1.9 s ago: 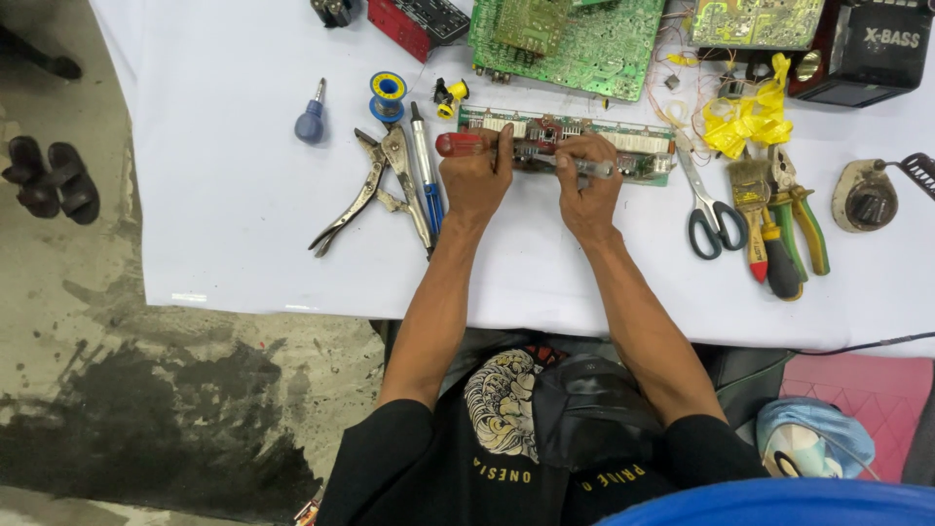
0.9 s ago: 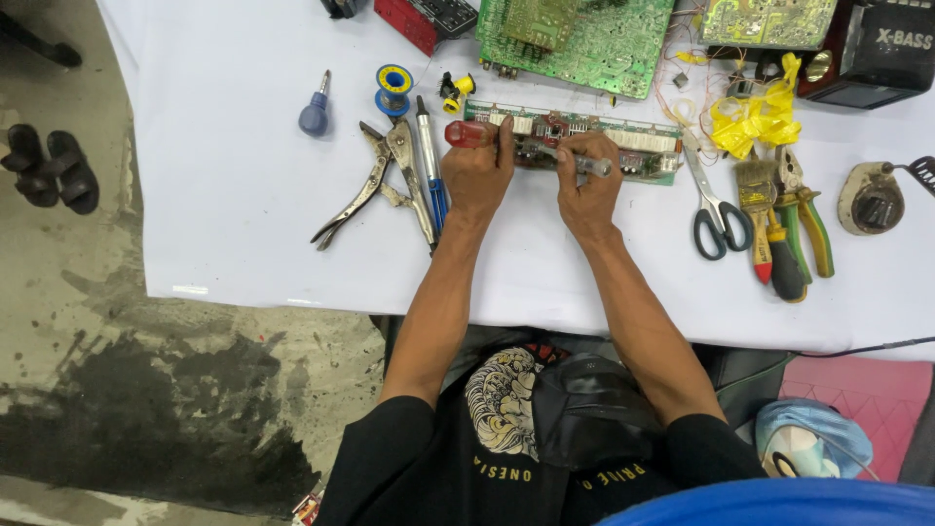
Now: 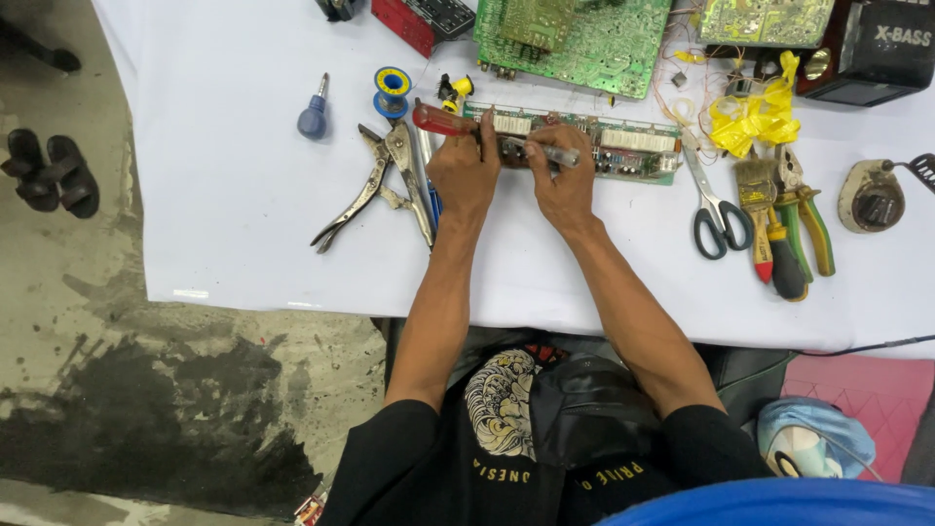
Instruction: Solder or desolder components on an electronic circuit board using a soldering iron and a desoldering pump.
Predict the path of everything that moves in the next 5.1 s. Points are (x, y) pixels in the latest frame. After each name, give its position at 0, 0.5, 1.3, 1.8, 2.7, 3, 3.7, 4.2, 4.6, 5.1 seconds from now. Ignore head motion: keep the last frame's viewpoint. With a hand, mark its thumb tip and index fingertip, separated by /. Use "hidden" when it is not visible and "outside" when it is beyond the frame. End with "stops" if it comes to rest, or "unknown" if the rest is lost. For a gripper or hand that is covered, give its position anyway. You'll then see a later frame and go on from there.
red-handled screwdriver: (460, 127) (463, 130) (499, 155) (504, 161) (532, 168) (519, 176) (507, 154) stops
clear-handled tester screwdriver: (545, 150) (550, 154) (608, 180) (610, 190) (616, 196) (669, 190) (682, 181) stops
left hand: (490, 116)/(480, 133) (488, 116)/(480, 130) (539, 146)/(526, 161) (549, 145)/(535, 159) (576, 159)/(557, 173) (567, 156)/(558, 166) (549, 148)/(534, 166) (546, 144)/(533, 160) (542, 138)/(528, 154) (538, 142)/(528, 155)
right hand: (529, 142)/(531, 144) (534, 145)/(536, 148) (591, 171)/(595, 165) (590, 183)/(592, 176) (601, 179)/(601, 185) (660, 174)/(654, 177) (678, 164)/(673, 167) (669, 160)/(664, 165) (681, 161)/(676, 168) (674, 163)/(668, 169)

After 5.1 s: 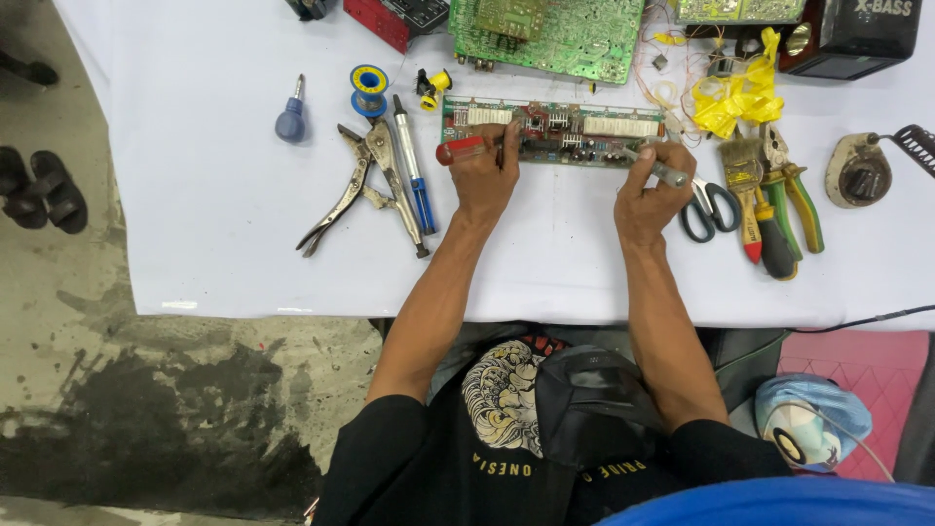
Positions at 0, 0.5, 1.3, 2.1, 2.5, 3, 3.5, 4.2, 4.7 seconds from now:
red-handled screwdriver: (478, 145) (478, 146) (480, 153) (488, 158) (487, 157) (486, 164) (488, 159) (492, 175) (513, 202)
clear-handled tester screwdriver: (656, 168) (665, 166) (632, 173) (611, 155) (614, 157) (640, 165) (643, 165) (654, 169) (656, 169)
left hand: (514, 135)/(505, 148) (518, 134)/(506, 154) (526, 134)/(517, 146) (532, 133)/(527, 135) (531, 137)/(526, 142) (531, 137)/(527, 144) (532, 137)/(526, 145) (538, 148)/(537, 153) (564, 159)/(561, 157)
right hand: (651, 149)/(646, 155) (663, 148)/(657, 153) (623, 154)/(621, 159) (601, 143)/(605, 146) (601, 145)/(602, 146) (630, 148)/(631, 154) (633, 148)/(631, 155) (649, 147)/(645, 155) (653, 150)/(648, 159)

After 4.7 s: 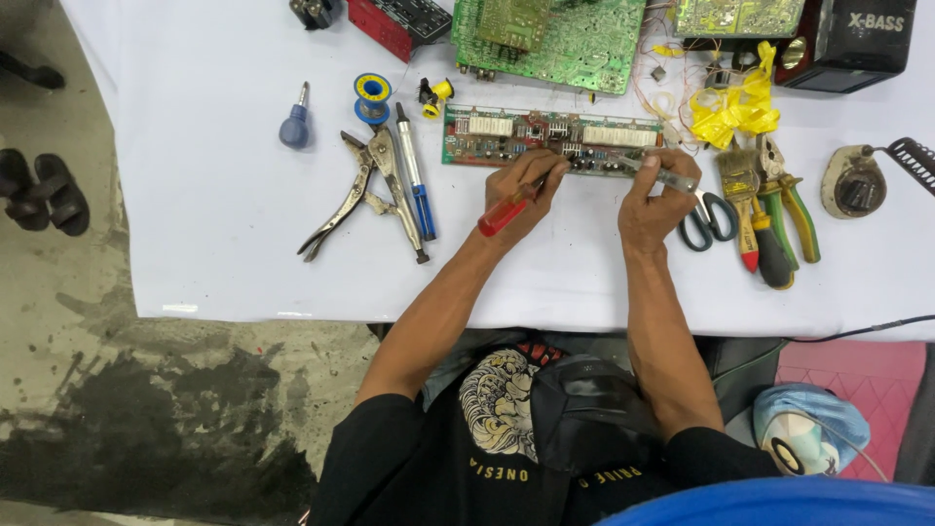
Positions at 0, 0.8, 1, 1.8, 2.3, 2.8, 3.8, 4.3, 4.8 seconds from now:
red-handled screwdriver: (517, 206) (547, 208) (543, 211) (537, 217) (490, 168) (489, 168) (492, 165) (489, 175) (492, 165)
clear-handled tester screwdriver: (659, 174) (645, 173) (663, 173) (651, 179) (620, 163) (617, 163) (616, 163) (616, 164) (625, 166)
left hand: (567, 164)/(565, 161) (591, 181)/(585, 174) (590, 179)/(585, 173) (587, 179)/(586, 170) (534, 142)/(526, 148) (531, 150)/(527, 154) (538, 143)/(531, 147) (536, 143)/(530, 148) (528, 165)/(523, 167)
right hand: (656, 155)/(650, 164) (638, 154)/(634, 165) (656, 156)/(650, 165) (644, 161)/(637, 167) (614, 149)/(612, 151) (607, 147)/(609, 152) (603, 152)/(607, 153) (608, 158)/(608, 154) (619, 154)/(620, 158)

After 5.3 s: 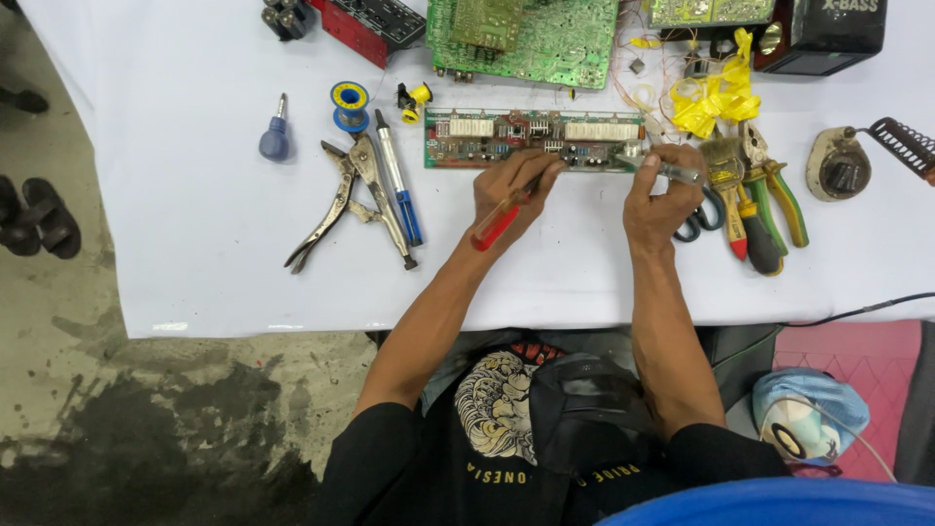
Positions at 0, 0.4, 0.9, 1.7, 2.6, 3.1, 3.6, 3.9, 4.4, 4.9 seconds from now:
red-handled screwdriver: (510, 212) (553, 180) (548, 192) (525, 201) (523, 174) (511, 169) (506, 159) (500, 153) (519, 141) (513, 162)
clear-handled tester screwdriver: (662, 168) (647, 165) (646, 167) (634, 162) (604, 156) (606, 149) stops
left hand: (562, 164)/(560, 160) (588, 155)/(579, 156) (589, 162)/(581, 160) (571, 157)/(570, 155) (563, 145)/(556, 140) (553, 144)/(553, 136) (556, 141)/(547, 140) (550, 136)/(540, 141) (555, 132)/(535, 141) (556, 136)/(545, 139)
right hand: (655, 154)/(654, 157) (643, 153)/(639, 155) (640, 153)/(636, 158) (627, 151)/(622, 151) (596, 148)/(598, 145) (597, 142)/(597, 139) stops

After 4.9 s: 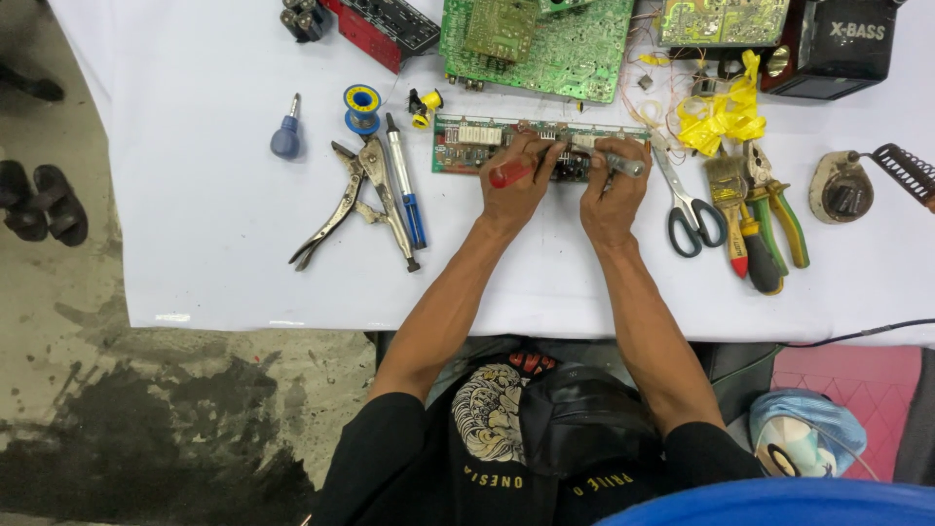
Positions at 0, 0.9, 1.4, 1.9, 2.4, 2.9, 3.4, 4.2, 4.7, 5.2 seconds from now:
red-handled screwdriver: (520, 169) (522, 178) (521, 179) (466, 146) (475, 155) (483, 157) (479, 161) stops
clear-handled tester screwdriver: (608, 159) (607, 159) (609, 159) (573, 159) (556, 158) (547, 156) (549, 157) stops
left hand: (564, 146)/(553, 148) (566, 149)/(554, 149) (564, 153)/(552, 150) (498, 141)/(485, 163) (508, 137)/(492, 151) (505, 136)/(495, 153) (501, 133)/(493, 149) (509, 133)/(500, 145) stops
right hand: (599, 152)/(600, 149) (596, 154)/(600, 149) (598, 154)/(601, 149) (562, 156)/(561, 148) (542, 159)/(547, 148) (529, 158)/(536, 144) (533, 158)/(539, 145) (534, 154)/(541, 143) stops

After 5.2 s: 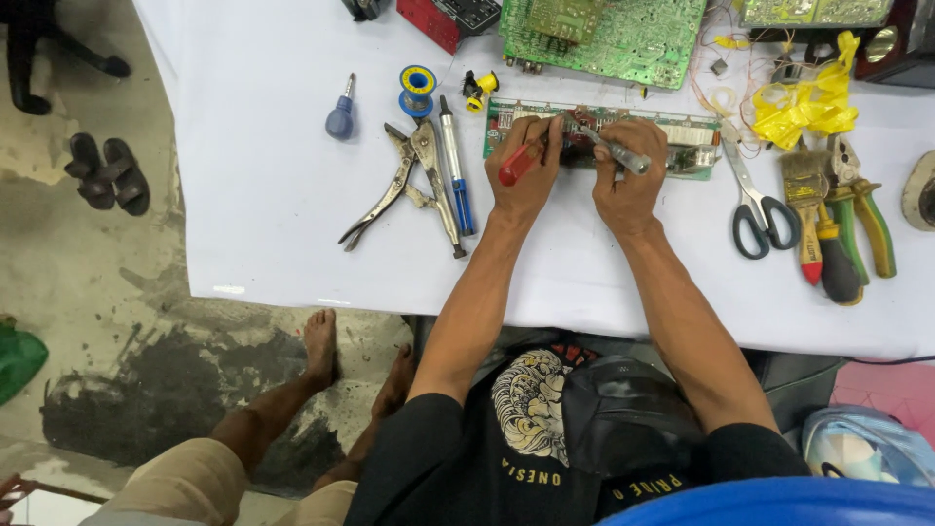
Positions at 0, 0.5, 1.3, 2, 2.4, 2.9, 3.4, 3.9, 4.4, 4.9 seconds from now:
left hand: (559, 119)/(551, 128) (562, 121)/(551, 131) (560, 119)/(549, 128) (562, 120)/(551, 130) (563, 120)/(552, 131) (559, 123)/(550, 132) (559, 125)/(551, 133) (559, 125)/(547, 142) (555, 129)/(543, 146) (552, 129)/(543, 149)

